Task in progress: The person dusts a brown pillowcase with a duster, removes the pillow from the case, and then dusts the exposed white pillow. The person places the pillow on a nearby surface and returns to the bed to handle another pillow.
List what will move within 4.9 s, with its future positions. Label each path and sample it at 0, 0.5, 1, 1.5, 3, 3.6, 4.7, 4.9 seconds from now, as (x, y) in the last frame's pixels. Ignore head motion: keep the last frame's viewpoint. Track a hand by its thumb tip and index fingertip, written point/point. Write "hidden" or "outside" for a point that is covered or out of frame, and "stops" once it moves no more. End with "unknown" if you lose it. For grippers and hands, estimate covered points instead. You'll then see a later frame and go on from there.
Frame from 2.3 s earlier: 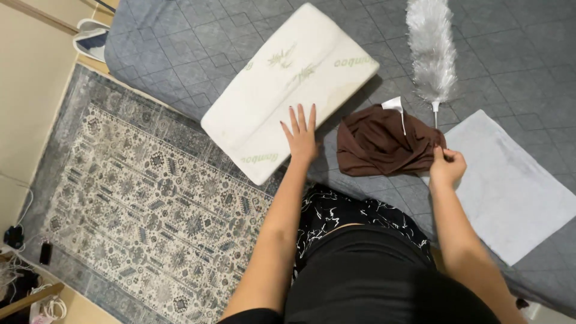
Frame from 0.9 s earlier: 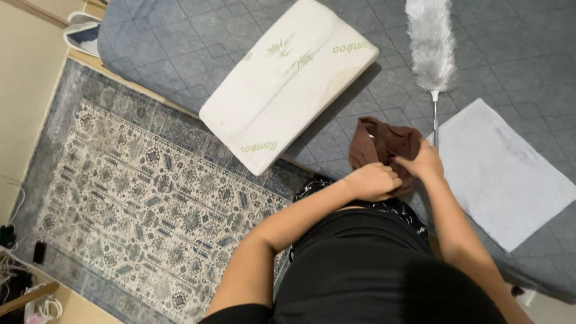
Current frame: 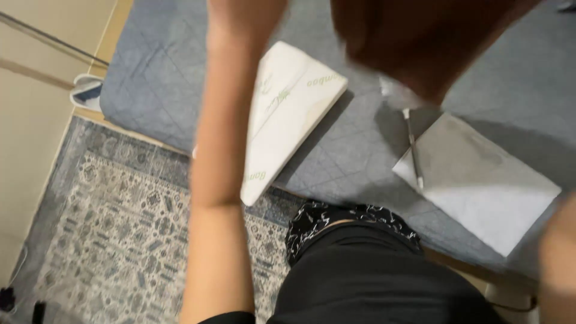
brown pillowcase: (370, 171) (366, 175) outside (358, 163) (385, 132) (395, 135) (374, 170) (407, 144)

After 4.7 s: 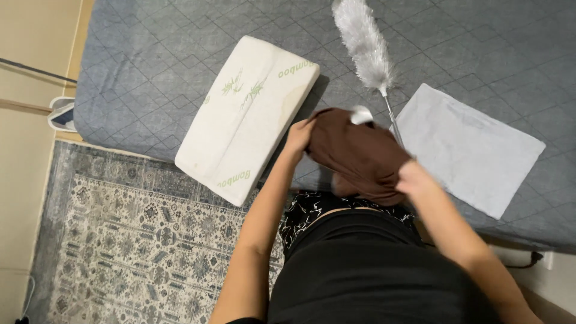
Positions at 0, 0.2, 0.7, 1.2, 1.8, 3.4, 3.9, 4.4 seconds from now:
brown pillowcase: (358, 157) (386, 127) (411, 106) (377, 146) (373, 159) (390, 79) (400, 73) (401, 1)
left hand: (314, 120)/(319, 122) (285, 126)/(287, 127) (275, 103)/(307, 104) (334, 120)/(340, 125) (366, 156)/(357, 150) (284, 80)/(281, 68) (282, 75)/(279, 51) (296, 58)/(279, 42)
right hand: (386, 146)/(373, 141) (477, 123)/(458, 111) (539, 102)/(536, 102) (444, 128)/(453, 122) (365, 117)/(376, 116) (482, 70)/(497, 59) (545, 17)/(538, 23) (484, 120)/(478, 120)

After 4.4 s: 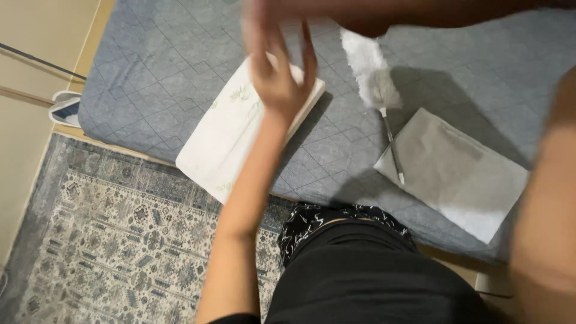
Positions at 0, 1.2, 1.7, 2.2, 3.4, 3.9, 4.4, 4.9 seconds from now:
brown pillowcase: (414, 13) (416, 26) (377, 128) (373, 152) (372, 151) (373, 167) (370, 169) (362, 185)
left hand: (310, 57)/(296, 40) (295, 5)/outside (300, 194)/(300, 190) (307, 187)/(301, 181) (341, 172)/(332, 159) (355, 198)/(354, 205) (350, 201)/(351, 203) (332, 205)/(334, 209)

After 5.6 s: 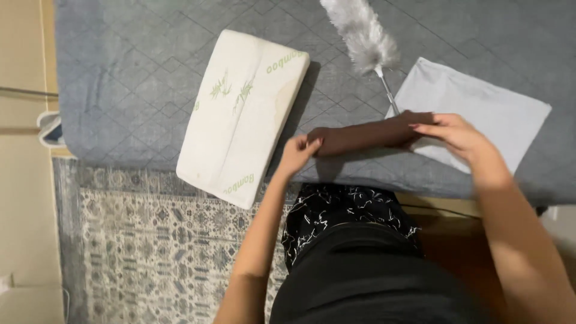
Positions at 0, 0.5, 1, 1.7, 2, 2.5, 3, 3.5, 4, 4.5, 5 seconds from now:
brown pillowcase: (371, 135) (413, 107) (389, 155) (458, 160) (552, 103) (467, 124) (460, 127) (480, 127) (486, 147) stops
white feather duster: (364, 38) (364, 38) (364, 38) (364, 38) (364, 38) (364, 38) (364, 38) (379, 20) (367, 45) (346, 70) (184, 122)
white bamboo-print pillow: (243, 115) (243, 115) (243, 115) (243, 115) (243, 115) (243, 115) (243, 115) (243, 115) (243, 115) (243, 115) (260, 131)
left hand: (320, 144)/(312, 152) (347, 111)/(329, 116) (330, 152)/(325, 152) (376, 126)/(381, 111) (417, 101)/(429, 86) (387, 126)/(378, 117) (383, 132)/(375, 130) (392, 117)/(391, 120) (357, 155)/(360, 150) (302, 164)/(306, 158) (234, 181)/(218, 196)
right hand: (419, 130)/(411, 123) (444, 155)/(447, 158) (407, 194)/(407, 191) (503, 171)/(523, 167) (561, 157)/outside (479, 168)/(489, 169) (472, 174)/(481, 167) (473, 171)/(494, 168) (397, 154)/(394, 149) (359, 142)/(360, 144) (334, 170)/(330, 164)

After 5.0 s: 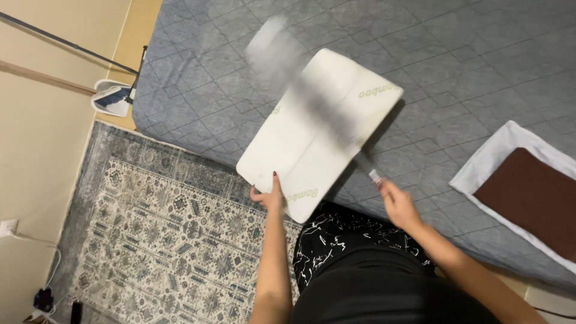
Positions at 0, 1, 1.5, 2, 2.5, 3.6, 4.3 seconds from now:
white feather duster: (308, 95) (258, 178) (278, 187) (384, 103) (343, 124) (355, 202) (381, 236)
white bamboo-print pillow: (320, 133) (328, 130) (329, 137) (335, 135) (337, 144) (406, 143) (406, 143)
left hand: (275, 176)/(253, 187) (297, 198)/(307, 194) (278, 192)/(292, 185) (290, 189)/(307, 188) (291, 194)/(309, 189) (340, 208)/(350, 194) (348, 226)/(355, 213)
right hand: (389, 186)/(384, 180) (369, 198)/(362, 193) (381, 214)/(371, 204) (425, 188)/(424, 182) (431, 182)/(432, 177) (458, 184)/(451, 177) (466, 183)/(457, 180)

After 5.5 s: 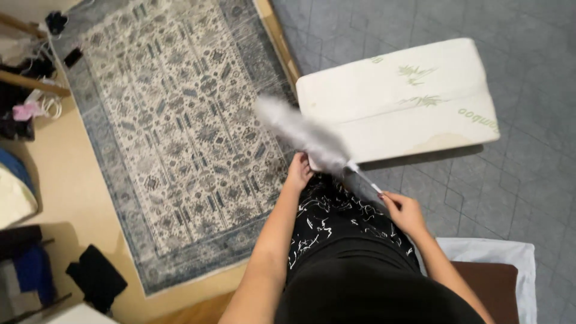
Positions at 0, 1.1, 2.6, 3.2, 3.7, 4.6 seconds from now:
white feather duster: (308, 137) (322, 117) outside (326, 120) (510, 121) (398, 82)
white bamboo-print pillow: (398, 103) (398, 106) (462, 88) (420, 75) (408, 78) (417, 83)
left hand: (299, 151)/(309, 150) (287, 134)/(310, 134) (365, 100)/(408, 84) (331, 124)/(338, 128) (326, 122)/(338, 127) (323, 127)/(332, 132)
right hand: (386, 200)/(384, 197) (394, 193)/(392, 186) (570, 218)/(558, 206) (403, 203)/(400, 198) (440, 206)/(431, 204) (432, 187)/(427, 184)

